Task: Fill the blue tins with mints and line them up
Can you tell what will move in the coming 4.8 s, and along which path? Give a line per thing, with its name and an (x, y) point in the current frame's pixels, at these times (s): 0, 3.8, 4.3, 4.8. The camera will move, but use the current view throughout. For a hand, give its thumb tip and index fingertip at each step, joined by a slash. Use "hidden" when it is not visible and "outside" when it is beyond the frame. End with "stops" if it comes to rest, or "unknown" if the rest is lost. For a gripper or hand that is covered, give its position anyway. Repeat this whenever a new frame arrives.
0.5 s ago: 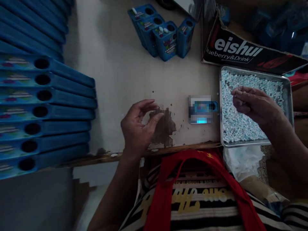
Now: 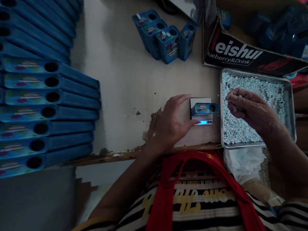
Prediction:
group of three blue mint tins: (157, 35) (157, 35) (167, 46) (177, 54)
left hand: (198, 120)/(190, 97) (172, 72)/(127, 22) (183, 65)/(140, 17) unknown

